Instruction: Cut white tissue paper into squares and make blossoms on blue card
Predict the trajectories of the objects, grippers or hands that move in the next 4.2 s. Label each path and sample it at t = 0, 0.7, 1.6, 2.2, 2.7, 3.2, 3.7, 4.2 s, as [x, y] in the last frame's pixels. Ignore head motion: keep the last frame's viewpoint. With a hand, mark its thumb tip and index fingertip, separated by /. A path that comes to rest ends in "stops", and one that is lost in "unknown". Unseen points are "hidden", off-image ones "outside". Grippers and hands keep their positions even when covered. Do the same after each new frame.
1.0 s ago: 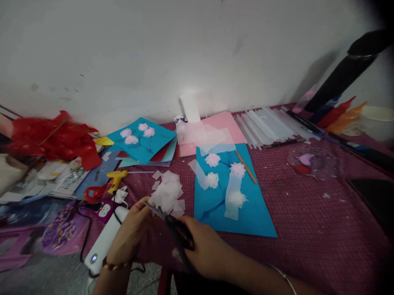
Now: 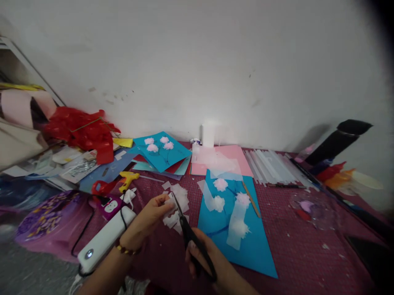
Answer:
black-handled scissors: [188, 230] [188, 231] [190, 228] [193, 231] [225, 248] [221, 246] [214, 257] [226, 255]
left hand: [177, 204]/[170, 209] [167, 199]/[164, 202] [179, 198]/[179, 191] [174, 195]/[174, 191] [205, 192]/[214, 194] [183, 187]/[183, 188] [204, 187]/[203, 181] [205, 182]/[202, 182]
right hand: [188, 241]/[186, 246] [189, 238]/[184, 245] [192, 232]/[188, 241] [204, 239]/[189, 245] [239, 270]/[218, 262] [233, 268]/[216, 265] [228, 289]/[211, 275] [240, 283]/[219, 266]

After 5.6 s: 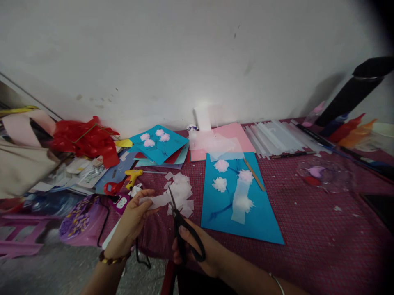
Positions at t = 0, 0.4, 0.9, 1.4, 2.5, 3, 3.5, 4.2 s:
black-handled scissors: [180, 221] [182, 219] [183, 218] [185, 218] [185, 216] [187, 213] [184, 216] [188, 211]
white tissue strip: [158, 201] [161, 199] [157, 191] [158, 186] [168, 194] [165, 193] [169, 191] [169, 187]
left hand: [156, 199]/[152, 192] [158, 199]/[155, 192] [159, 187]/[156, 183] [157, 185]/[155, 179] [169, 194]/[167, 186] [166, 194]/[162, 194] [173, 191]/[169, 195] [171, 186]/[169, 187]
right hand: [179, 227]/[175, 232] [182, 223]/[178, 230] [188, 222]/[181, 231] [191, 221]/[182, 228] [189, 219]/[185, 231] [189, 218]/[185, 228] [187, 222]/[183, 230] [196, 212]/[183, 220]

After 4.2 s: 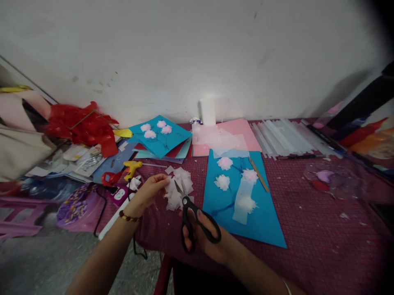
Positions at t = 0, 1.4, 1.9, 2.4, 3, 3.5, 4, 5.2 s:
black-handled scissors: [190, 209] [321, 249] [220, 240] [183, 218] [189, 206] [193, 204] stops
long white tissue strip: [244, 199] [250, 192] [184, 190] [166, 194] [165, 195] [168, 177] [174, 185] [174, 183]
left hand: [172, 182]/[170, 182] [252, 187]/[248, 177] [183, 195]/[177, 179] [167, 195]/[165, 181] [168, 191]/[168, 192] [169, 176]/[166, 176] [177, 183]/[178, 182] [178, 179]/[174, 182]
right hand: [199, 211]/[184, 218] [361, 284]/[295, 248] [229, 265]/[214, 252] [182, 229]/[185, 234] [189, 209]/[189, 219] [199, 209]/[195, 220] stops

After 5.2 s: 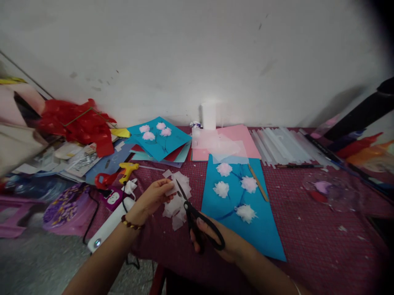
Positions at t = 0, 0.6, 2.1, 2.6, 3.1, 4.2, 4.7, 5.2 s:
black-handled scissors: [192, 213] [192, 210] [223, 239] [301, 265] [305, 208] hidden hidden [294, 209]
white tissue sheet: [219, 144] [219, 144] [219, 144] [219, 144] [219, 144] [219, 144] [217, 133] [228, 162]
right hand: [197, 219]/[193, 228] [198, 212]/[192, 225] [231, 244]/[222, 261] outside/[316, 273] [312, 227]/[292, 204] [236, 162]/[226, 151] [231, 129]/[230, 129] [245, 153]/[242, 150]

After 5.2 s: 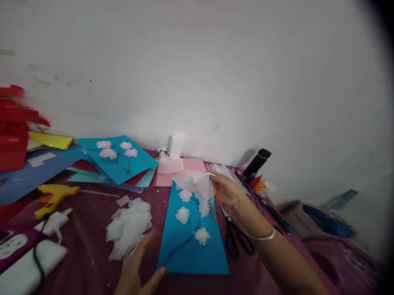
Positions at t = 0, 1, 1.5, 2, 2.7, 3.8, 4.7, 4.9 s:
white tissue sheet: [196, 185] outside outside outside outside [185, 284] stops
left hand: [157, 256]/[149, 223] outside outside outside [198, 286]/[205, 281] [167, 280]/outside [165, 274]/[158, 281] [165, 279]/[166, 282]
right hand: [208, 179]/[206, 177] outside outside outside outside [207, 285]/[202, 260] [200, 270]/[198, 258] [195, 273]/[190, 251]

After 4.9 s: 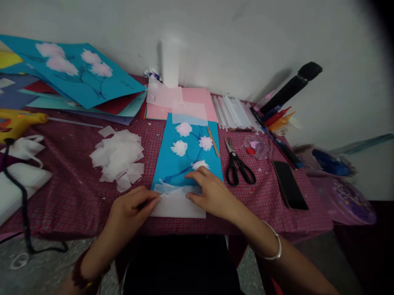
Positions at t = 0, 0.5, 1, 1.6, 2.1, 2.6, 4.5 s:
black-handled scissors: [235, 160] [235, 160] [235, 160] [235, 160] [235, 160] [235, 160] [141, 279]
white tissue sheet: [177, 202] [177, 206] [178, 203] [179, 203] [179, 203] [175, 206] [18, 206]
left hand: [157, 199]/[159, 201] [154, 199]/[153, 206] [158, 192]/[151, 199] [162, 193]/[150, 198] [163, 193]/[151, 197] [162, 193]/[158, 183] [38, 206]/[24, 178]
right hand: [189, 195]/[184, 179] [200, 203]/[190, 190] [202, 195]/[196, 182] [201, 194]/[198, 189] [200, 193]/[196, 186] [199, 194]/[195, 194] outside/[137, 261]

